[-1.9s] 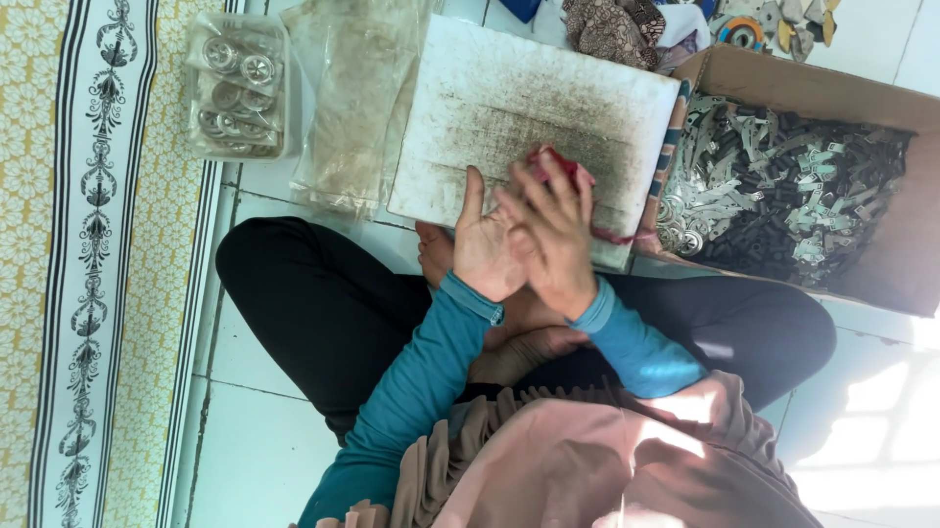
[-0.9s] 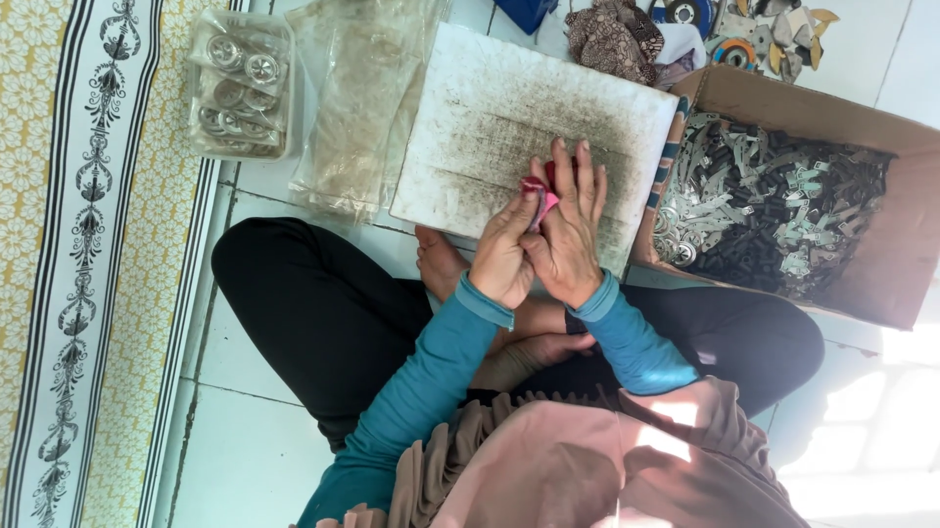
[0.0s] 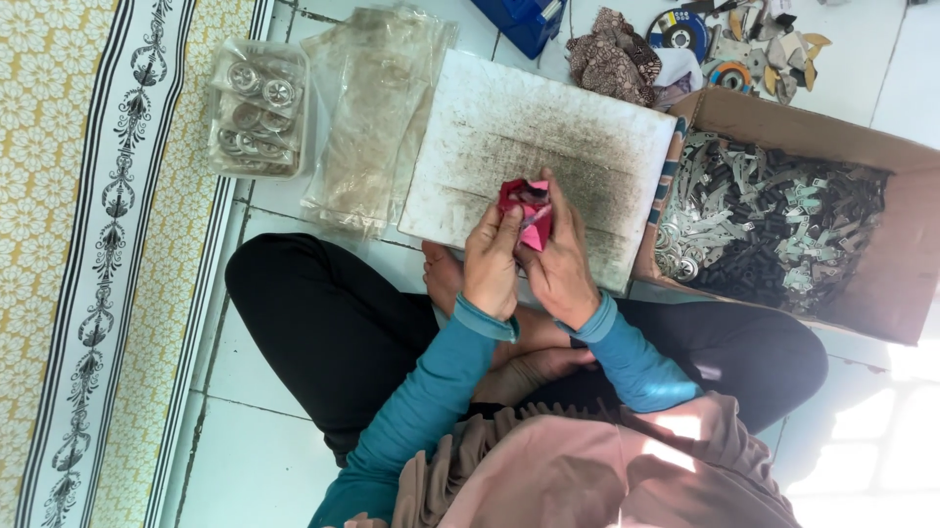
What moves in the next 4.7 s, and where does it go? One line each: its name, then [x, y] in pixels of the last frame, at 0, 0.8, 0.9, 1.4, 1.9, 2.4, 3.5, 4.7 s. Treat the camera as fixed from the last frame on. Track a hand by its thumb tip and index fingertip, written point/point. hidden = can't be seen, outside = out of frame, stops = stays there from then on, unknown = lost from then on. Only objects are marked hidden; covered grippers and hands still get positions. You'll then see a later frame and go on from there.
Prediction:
red and pink cloth: [529, 210] [548, 224] [567, 227] [691, 175] [480, 254] [485, 229] [628, 64] [628, 64]
left hand: [519, 201]/[528, 189] [516, 208]/[533, 194] [534, 218]/[551, 201] [495, 222]/[569, 209] [459, 210]/[515, 188] [483, 210]/[517, 194] [684, 221]/[699, 209] [687, 216]/[695, 200]
right hand: [513, 240]/[506, 203] [552, 206]/[548, 180] [571, 207]/[564, 199] [714, 154]/[705, 129] [453, 330]/[434, 291] [493, 273]/[490, 225] [731, 205]/[731, 192] [707, 207]/[704, 202]

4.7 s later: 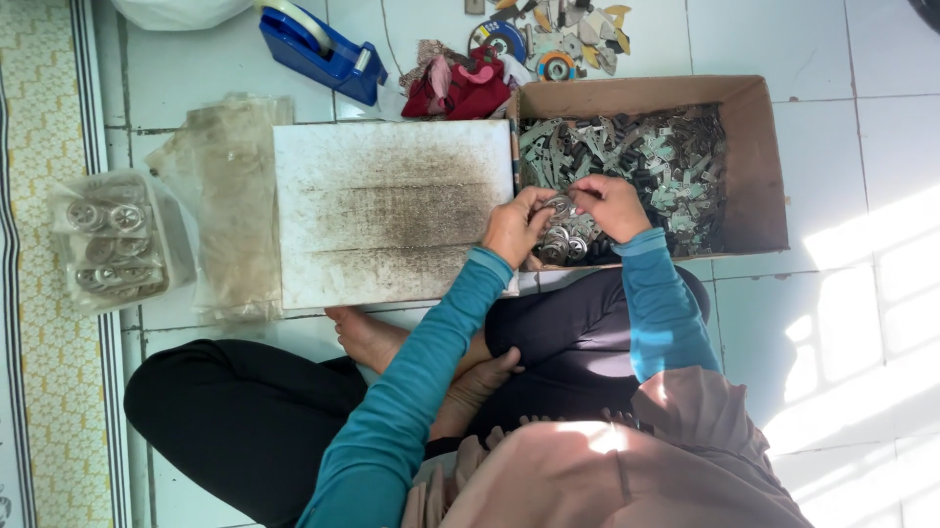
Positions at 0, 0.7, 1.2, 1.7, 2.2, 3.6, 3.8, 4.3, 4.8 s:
round metal disc: [567, 204] [514, 200] [346, 153] [343, 165] stops
round metal disc: hidden hidden hidden hidden hidden [419, 172] [381, 159] [372, 160] [374, 157]
left hand: [551, 211]/[553, 195] [507, 202]/[512, 192] [345, 151]/[349, 154] [350, 181]/[357, 172] [538, 185]/[548, 180] [411, 179]/[413, 160] [356, 176]/[356, 150] [369, 193]/[368, 173] [488, 189]/[501, 178]
right hand: [570, 195]/[567, 191] [529, 197]/[527, 185] [362, 149]/[360, 147] [404, 165]/[399, 160] [573, 184]/[573, 172] [424, 173]/[426, 162] [389, 153]/[390, 145] [376, 154]/[381, 144] [542, 143]/[542, 136]

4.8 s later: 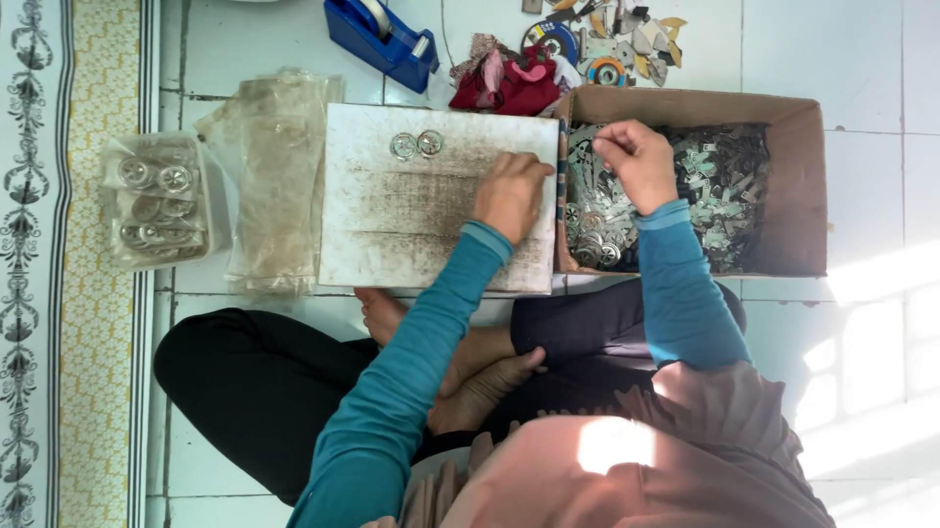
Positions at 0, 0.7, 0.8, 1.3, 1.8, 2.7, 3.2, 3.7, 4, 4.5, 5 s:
round metal disc: hidden hidden [593, 181] [459, 141] stops
round metal disc: hidden hidden hidden hidden hidden hidden [612, 182] [492, 143] stops
left hand: [537, 183]/[551, 174] [577, 217]/[594, 195] [578, 209]/[598, 192] [450, 182]/[448, 152] [448, 176]/[452, 150] [586, 225]/[584, 225] [598, 206]/[619, 182] [481, 195]/[485, 167] [486, 187]/[479, 155] [497, 180]/[491, 151] [590, 230]/[588, 229]
right hand: [596, 143]/[597, 136] [590, 205]/[588, 192] [602, 185]/[606, 177] [464, 141]/[471, 131] [465, 136]/[477, 127] [606, 219]/[599, 204] [614, 190]/[619, 179] [503, 139]/[504, 131] [494, 139]/[497, 134] [589, 144]/[588, 135] [600, 218]/[601, 201]

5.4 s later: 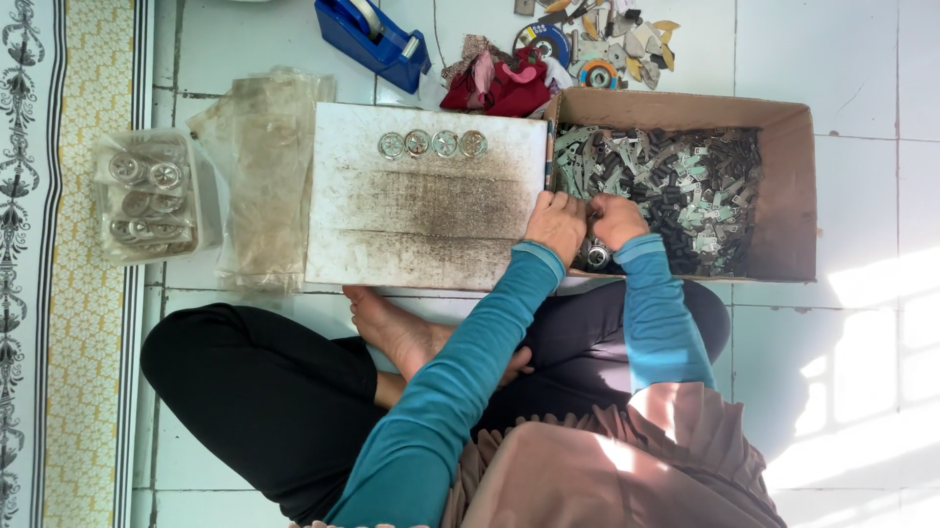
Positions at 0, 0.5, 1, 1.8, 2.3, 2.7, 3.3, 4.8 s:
round metal disc: hidden [549, 192] [466, 201] [496, 156] [498, 157] [506, 153] [493, 154] [493, 154]
round metal disc: hidden hidden hidden hidden hidden hidden [439, 177] [390, 178]
left hand: [575, 224]/[578, 209] [547, 199]/[539, 167] [470, 199]/[466, 184] [489, 209]/[490, 179] [489, 199]/[493, 173] [492, 196]/[492, 168] [420, 225]/[422, 194] [567, 250]/[568, 249]
right hand: [591, 221]/[590, 212] [559, 190]/[568, 176] [474, 201]/[478, 183] [507, 171]/[502, 160] [516, 164]/[511, 141] [509, 164]/[513, 138] [448, 179]/[445, 161] [588, 252]/[588, 248]

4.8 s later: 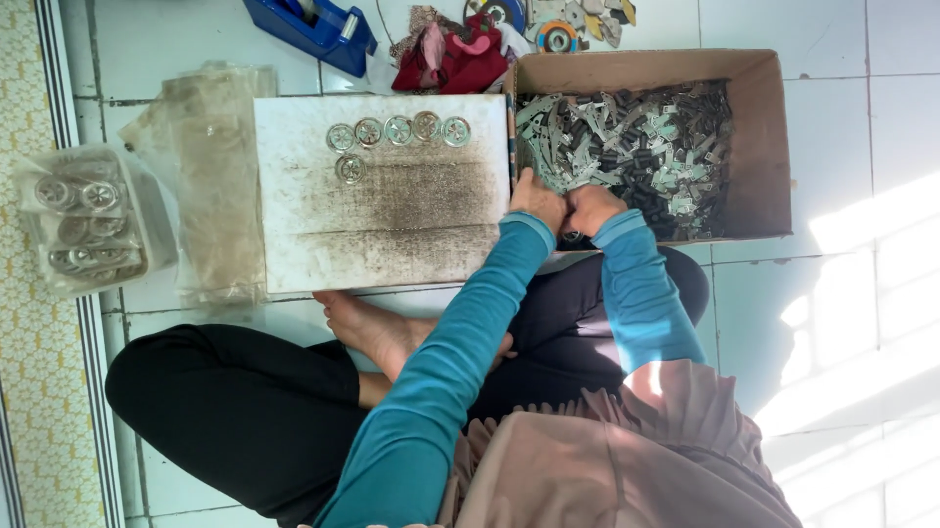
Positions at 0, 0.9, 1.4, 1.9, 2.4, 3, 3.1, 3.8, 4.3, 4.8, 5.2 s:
round metal disc: hidden [498, 168] [375, 156] [369, 156] [374, 162] stops
round metal disc: hidden hidden hidden hidden hidden [570, 201] [572, 189] [407, 150] [404, 151] stops
left hand: [543, 221]/[544, 220] [494, 162]/[496, 154] [365, 192]/[359, 171] [395, 182]/[400, 165] [552, 220]/[551, 229] [553, 217]/[553, 214] [556, 213]/[557, 211] [404, 149]/[409, 147] [408, 169]/[414, 165] [556, 202]/[564, 190] [553, 218]/[556, 216]
right hand: [565, 221]/[565, 216] [507, 174]/[509, 161] [380, 149]/[381, 137] [440, 129]/[438, 120] [570, 219]/[564, 214] [567, 214]/[563, 199] [570, 207]/[567, 182] [424, 149]/[415, 137] [431, 162]/[417, 147] [559, 209]/[567, 196] [563, 209]/[561, 199]

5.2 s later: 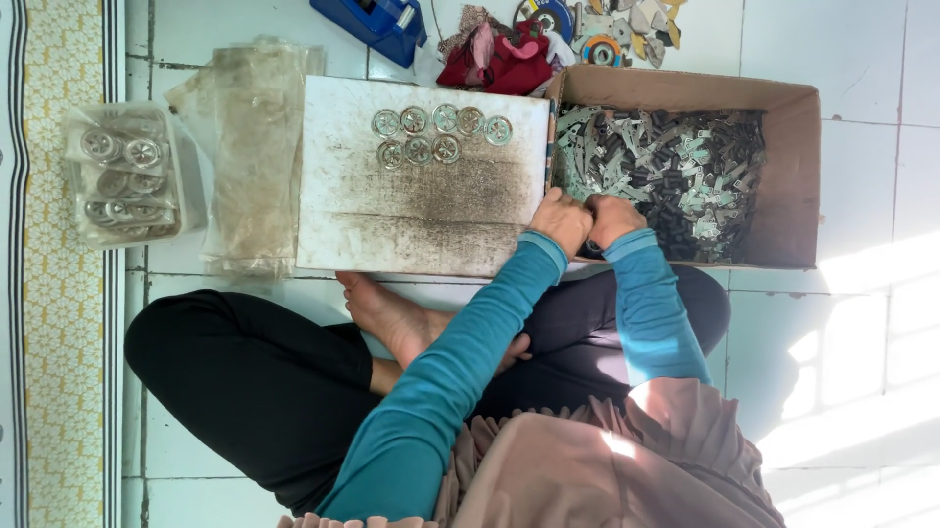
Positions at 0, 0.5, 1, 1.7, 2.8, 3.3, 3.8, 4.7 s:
round metal disc: hidden [522, 175] [470, 141] stops
left hand: [576, 227]/[578, 226] [478, 179]/[494, 148] [444, 172]/[453, 142] [447, 171]/[461, 142] [585, 219]/[585, 223] [557, 223]/[561, 217] [593, 209]/[602, 189] [594, 208]/[599, 191]
right hand: [587, 219]/[585, 210] [532, 179]/[537, 169] [475, 154]/[474, 152] [504, 153]/[497, 137] [601, 212]/[594, 201] [588, 225]/[586, 222] [613, 199]/[616, 192] [610, 202]/[610, 193]

